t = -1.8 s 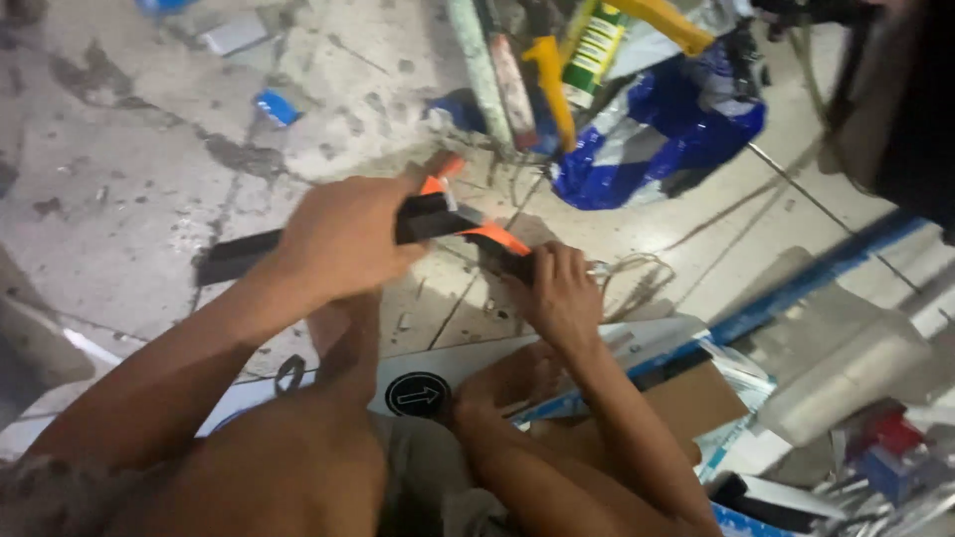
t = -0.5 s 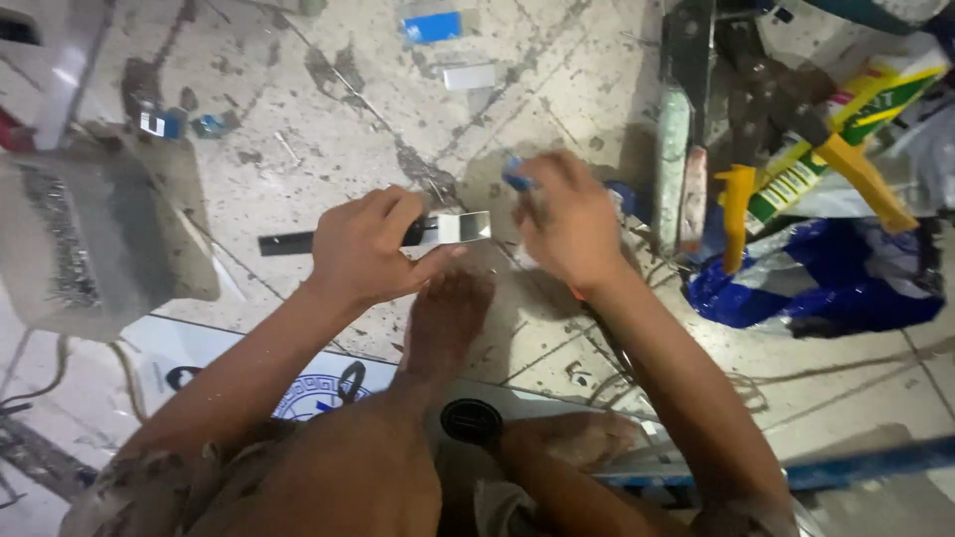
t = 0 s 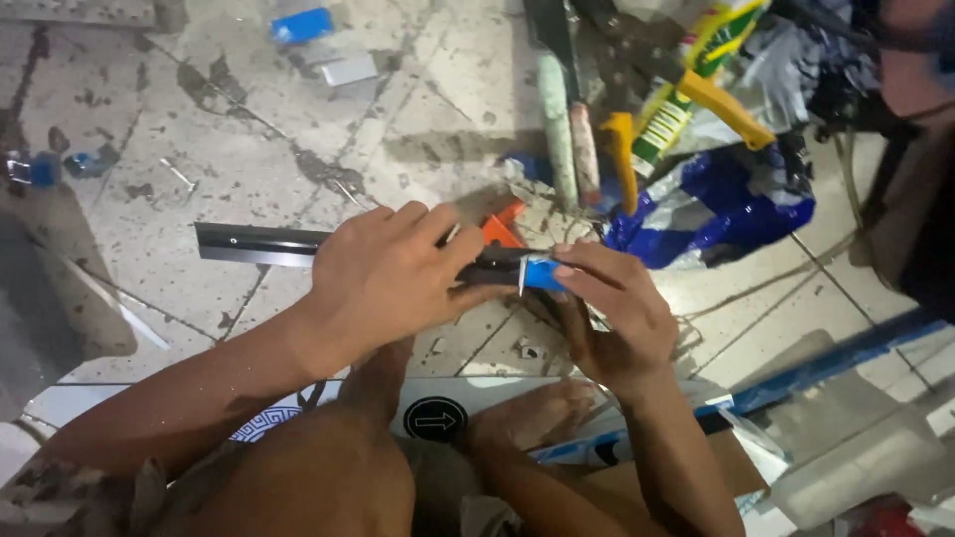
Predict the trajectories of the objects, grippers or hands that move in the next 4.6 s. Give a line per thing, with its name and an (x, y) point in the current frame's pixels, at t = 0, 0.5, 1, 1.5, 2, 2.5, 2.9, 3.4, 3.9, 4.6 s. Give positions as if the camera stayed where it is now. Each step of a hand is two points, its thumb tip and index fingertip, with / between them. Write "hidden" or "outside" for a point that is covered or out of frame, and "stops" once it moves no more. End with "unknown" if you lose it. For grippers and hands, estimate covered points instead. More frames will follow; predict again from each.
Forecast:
black metal bar: (358, 254) (399, 267) (420, 291) (422, 294) (429, 314) (461, 319) (452, 318) (456, 305) (466, 303) (471, 298)
small blue-filmed angle bracket: (542, 274) (587, 299) (589, 312) (591, 315) (584, 302) (596, 301) (594, 306) (614, 355) (622, 385) (608, 397)
left hand: (504, 285)/(456, 241) (539, 316)/(497, 280) (550, 339)/(508, 318) (554, 342)/(507, 321) (553, 325)/(557, 276) (565, 342)/(598, 258) (562, 343)/(573, 293) (590, 367)/(608, 310) (598, 387)/(613, 344) (571, 370)/(589, 353)
right hand: (552, 278)/(550, 267) (601, 325)/(594, 299) (607, 328)/(597, 310) (611, 335)/(601, 317) (596, 315)/(620, 283) (619, 314)/(629, 290) (613, 316)/(623, 293) (623, 371)/(651, 350) (640, 391)/(667, 369) (628, 411)/(655, 383)

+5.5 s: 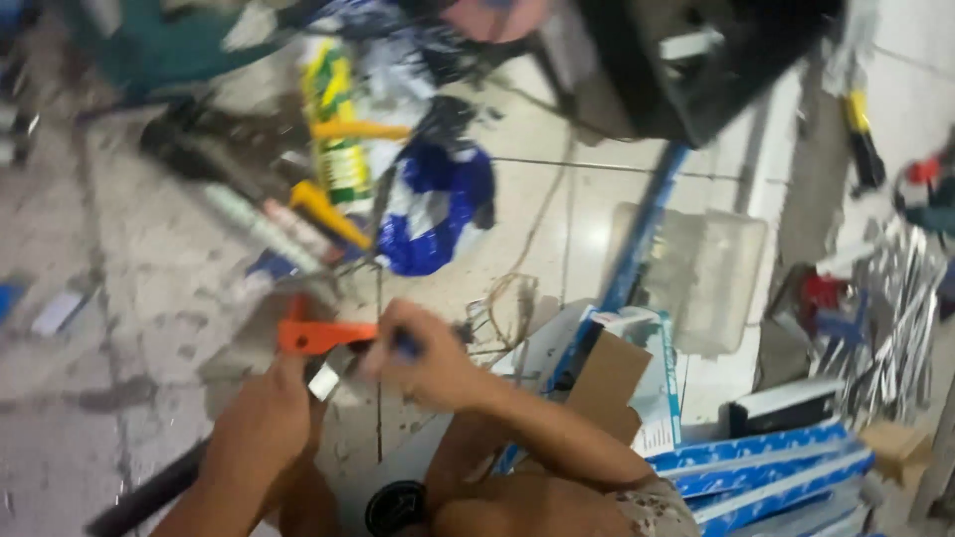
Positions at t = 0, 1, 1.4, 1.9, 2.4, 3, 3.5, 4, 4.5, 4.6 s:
black metal bar: (201, 459) (287, 381) (107, 494) (33, 452) (33, 452) (33, 452) (33, 452) hidden hidden hidden
small blue-filmed angle bracket: (406, 345) hidden hidden (497, 293) stops
black plastic tub: (686, 52) (686, 52) (686, 52) (686, 52) (608, 95) (529, 212) (513, 205) (498, 169) (411, 149) (411, 149)
clear plastic container of metal brackets: (694, 279) (694, 279) (694, 279) (694, 279) (694, 279) (694, 279) (694, 279) (694, 279) (694, 279) (775, 314)
left hand: (305, 395)/(294, 379) (302, 389)/(278, 385) (229, 430)/(197, 427) (246, 426)/(193, 357) (327, 430)/(314, 457) (374, 400)/(358, 410) (358, 410)/(344, 425) (309, 407)/(293, 420) (331, 390)/(336, 391) (480, 400)/(487, 403)
right hand: (370, 371)/(388, 351) (339, 373)/(361, 355) (450, 297)/(462, 310) (460, 328)/(453, 331) (647, 150)/(699, 110) (553, 353)/(558, 289) (546, 327)/(557, 289) (612, 323)/(602, 298) (691, 300)/(738, 278) (660, 303)/(682, 281)

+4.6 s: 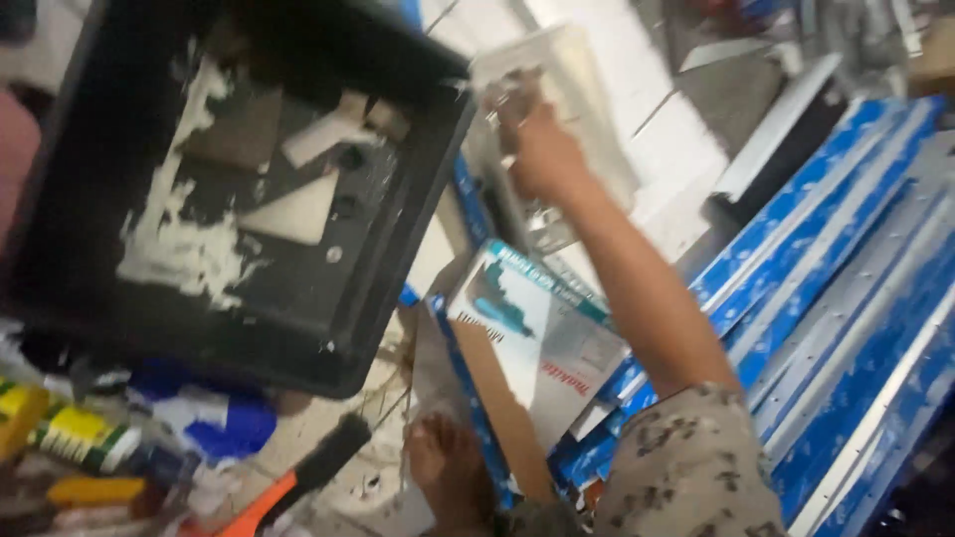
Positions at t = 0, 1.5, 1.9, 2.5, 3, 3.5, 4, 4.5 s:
clear plastic container of metal brackets: (552, 134) (872, 190) outside outside outside hidden hidden hidden
thin grey metal strip: hidden (846, 343) (846, 343) (846, 343) (846, 343) (846, 343) (846, 343) (825, 352)
right hand: (518, 160)/(520, 106) (751, 177)/(717, 133) (838, 251)/(871, 259) (808, 245)/(856, 260) (830, 189)/(895, 202) (718, 326)/(684, 312) (668, 326)/(690, 306) (684, 297)/(690, 305)

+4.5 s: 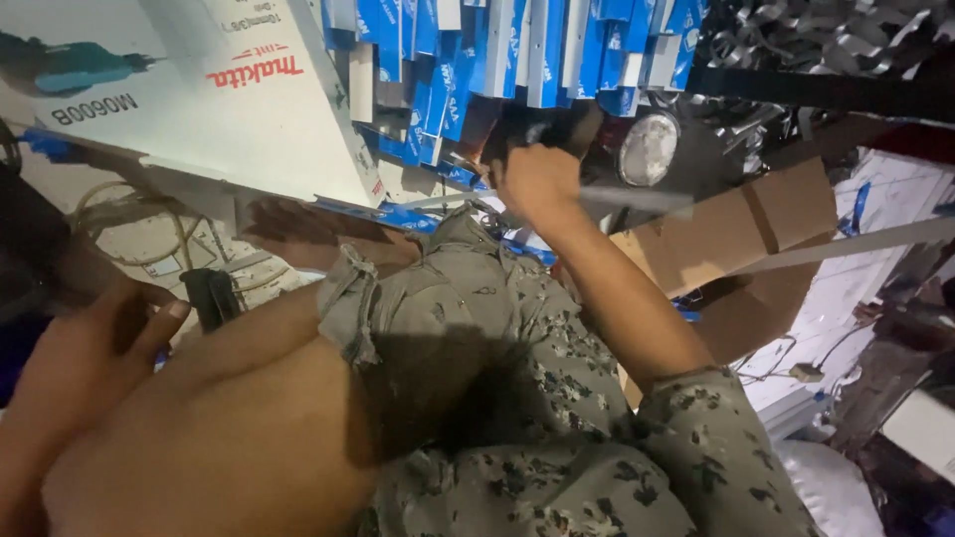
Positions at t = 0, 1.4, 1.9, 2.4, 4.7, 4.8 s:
black plastic tub: (27, 254) outside outside outside outside outside
Makita cardboard drill box: (194, 90) (194, 90) (208, 234) stops
left hand: (175, 316)/(157, 320) (89, 393)/(77, 344) (103, 365)/(73, 321) (122, 360)/(77, 326) (155, 391)/(117, 357) (155, 390)/(119, 358)
right hand: (499, 162)/(524, 164) (127, 133)/(144, 99) (104, 163)/(120, 85) (261, 76)/outside outside outside

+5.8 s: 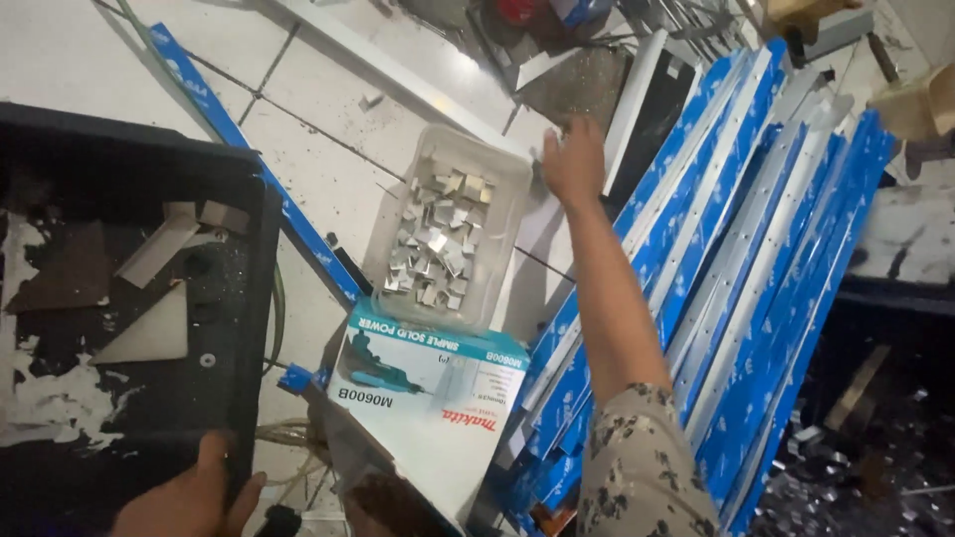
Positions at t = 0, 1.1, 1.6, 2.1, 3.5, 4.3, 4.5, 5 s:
black plastic tub: (119, 321) (123, 329) hidden hidden (357, 131) stops
left hand: (253, 478)/(222, 451) (247, 354)/(238, 365) (518, 161)/(504, 137) (528, 195)/(513, 188) (579, 142)/(563, 139) (666, 64)/(678, 51) (647, 116)/(657, 90) (605, 155)/(613, 136)
right hand: (552, 135)/(563, 121) (552, 154)/(579, 132) (538, 140)/(571, 112) (541, 124)/(567, 98) (559, 157)/(589, 140) (528, 176)/(570, 150) (520, 186)/(563, 159) (545, 175)/(578, 147)

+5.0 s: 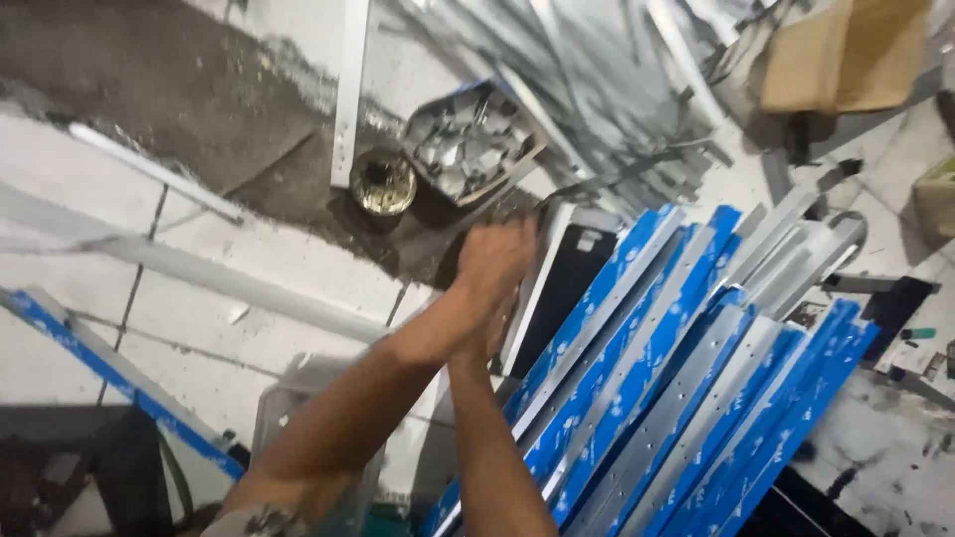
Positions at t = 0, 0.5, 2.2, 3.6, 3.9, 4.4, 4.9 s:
small silver angle bracket: hidden (483, 360) hidden hidden outside outside outside
left hand: (512, 256)/(517, 232) (481, 379)/(491, 333) outside outside outside outside outside
right hand: (475, 274)/(498, 241) (508, 259)/(534, 243) (219, 256)/(151, 258) outside outside outside outside

